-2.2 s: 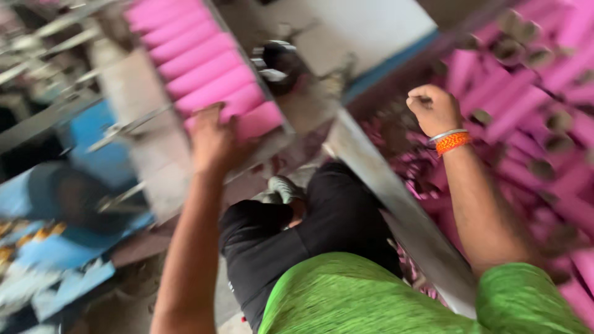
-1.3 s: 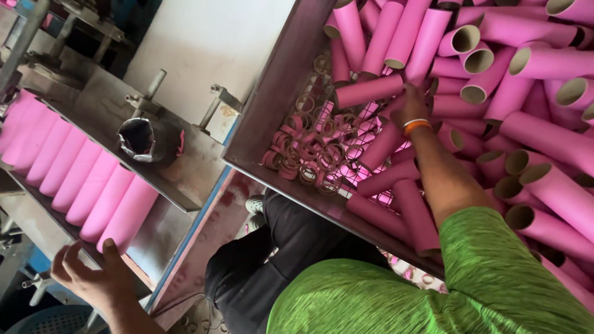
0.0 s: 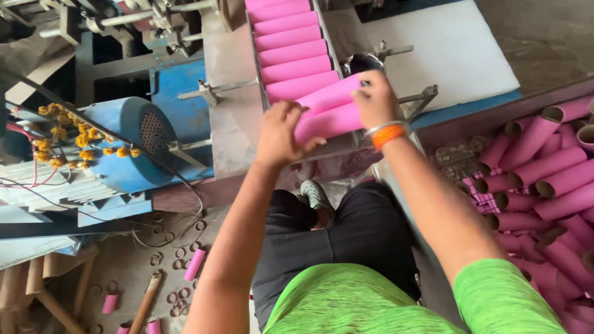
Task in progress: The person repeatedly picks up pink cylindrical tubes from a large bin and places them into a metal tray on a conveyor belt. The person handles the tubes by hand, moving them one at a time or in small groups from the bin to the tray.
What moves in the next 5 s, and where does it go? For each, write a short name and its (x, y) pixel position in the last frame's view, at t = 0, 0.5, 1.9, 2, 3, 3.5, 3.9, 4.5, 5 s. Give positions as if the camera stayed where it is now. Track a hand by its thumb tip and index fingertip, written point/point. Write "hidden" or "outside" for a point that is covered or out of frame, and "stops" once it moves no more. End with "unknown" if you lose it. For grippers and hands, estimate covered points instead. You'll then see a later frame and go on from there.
pair of pink tubes: (330, 109) (303, 114) (288, 64) stops
pair of pink tubes: hidden hidden (454, 233) (443, 232) (346, 107) (302, 115) (296, 98) (286, 78) (286, 78)
pair of pink tubes: hidden hidden hidden hidden hidden hidden (487, 244) (478, 237) (480, 205)
left hand: (320, 139)/(304, 109) (306, 143)/(297, 120) (268, 120)/(264, 102) (273, 121)/(264, 103) (315, 142)/(295, 105) (299, 149)/(289, 122) (270, 133)/(261, 107) (261, 131)/(253, 109) (268, 130)/(257, 111)
right hand: (353, 93)/(359, 79) (443, 123)/(448, 117) (479, 231)/(489, 221) (466, 229)/(472, 221) (382, 96)/(387, 79) (419, 117)/(426, 110) (528, 249)/(534, 244) (475, 268)/(476, 252) (495, 218)/(488, 207)

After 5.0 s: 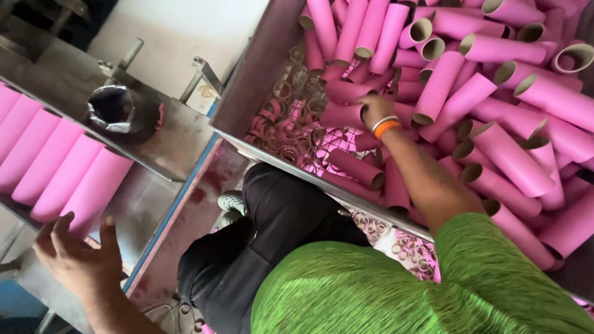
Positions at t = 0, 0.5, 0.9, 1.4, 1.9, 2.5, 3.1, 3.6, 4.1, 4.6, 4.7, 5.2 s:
pair of pink tubes: (346, 104) (226, 99) (127, 199) (107, 195) (67, 186) stops
pair of pink tubes: (448, 97) (448, 97) (448, 97) (448, 97) (442, 96) (405, 126) (143, 192) (120, 198) (112, 217) (79, 195) stops
pair of pink tubes: hidden hidden hidden hidden hidden hidden hidden hidden (433, 73) (434, 61) (436, 61) (399, 96)
left hand: (110, 226)/(75, 227) (129, 220)/(81, 218) (165, 220)/(94, 194) (133, 214)/(95, 212) (122, 208)/(80, 205) (111, 217)/(69, 216) (121, 217)/(87, 208) (151, 219)/(121, 206) (108, 239)/(69, 238) (111, 239)/(79, 246) (111, 239)/(78, 245) (108, 235)/(72, 238)
right hand: (365, 103)/(354, 100) (266, 82)/(250, 72) (153, 167)/(119, 166) (335, 129)/(329, 117) (434, 76)/(447, 44) (418, 104)/(418, 95) (167, 135)/(151, 121) (194, 136)/(195, 130) (418, 90)/(426, 70) (422, 72)/(415, 68) (420, 70)/(421, 68) (402, 103)/(390, 100)

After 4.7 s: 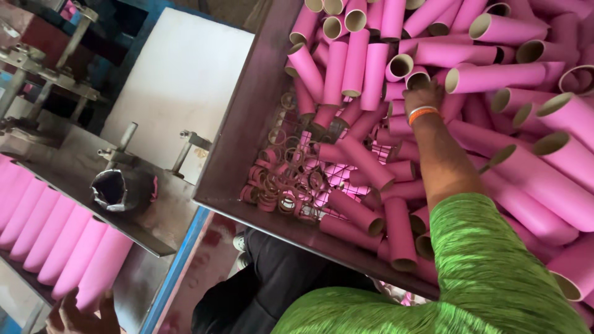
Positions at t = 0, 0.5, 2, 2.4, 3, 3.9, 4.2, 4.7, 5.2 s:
pair of pink tubes: (420, 83) (379, 126) (114, 272) (116, 259) (69, 262) stops
pair of pink tubes: hidden hidden hidden (356, 109) (352, 117) (237, 141) (145, 221) (125, 252) (110, 278)
left hand: (109, 290)/(78, 299) (104, 289)/(70, 295) (149, 291)/(115, 277) (122, 279)/(88, 277) (117, 291)/(87, 294) (107, 295)/(89, 294) (125, 302)/(94, 298) (140, 285)/(111, 280) (96, 301)/(70, 302)
right hand: (405, 93)/(407, 90) (384, 132)/(373, 130) (222, 175)/(213, 169) (373, 137)/(378, 124) (366, 101)/(373, 91) (246, 118)/(240, 100) (137, 200)/(122, 189) (202, 176)/(205, 168) (368, 154)/(367, 139)

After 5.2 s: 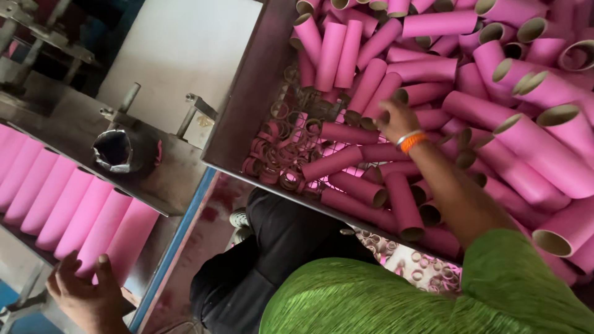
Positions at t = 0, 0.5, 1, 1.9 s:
pair of pink tubes: (117, 238) (95, 211) stops
pair of pink tubes: (374, 95) (382, 81) (321, 54) (116, 228)
left hand: (104, 258)/(78, 257) (117, 248)/(92, 248) (108, 252)/(86, 255) (140, 271)/(100, 260)
right hand: (374, 125)/(373, 109) (356, 103)/(356, 99) (358, 40)/(355, 39) (155, 173)/(140, 181)

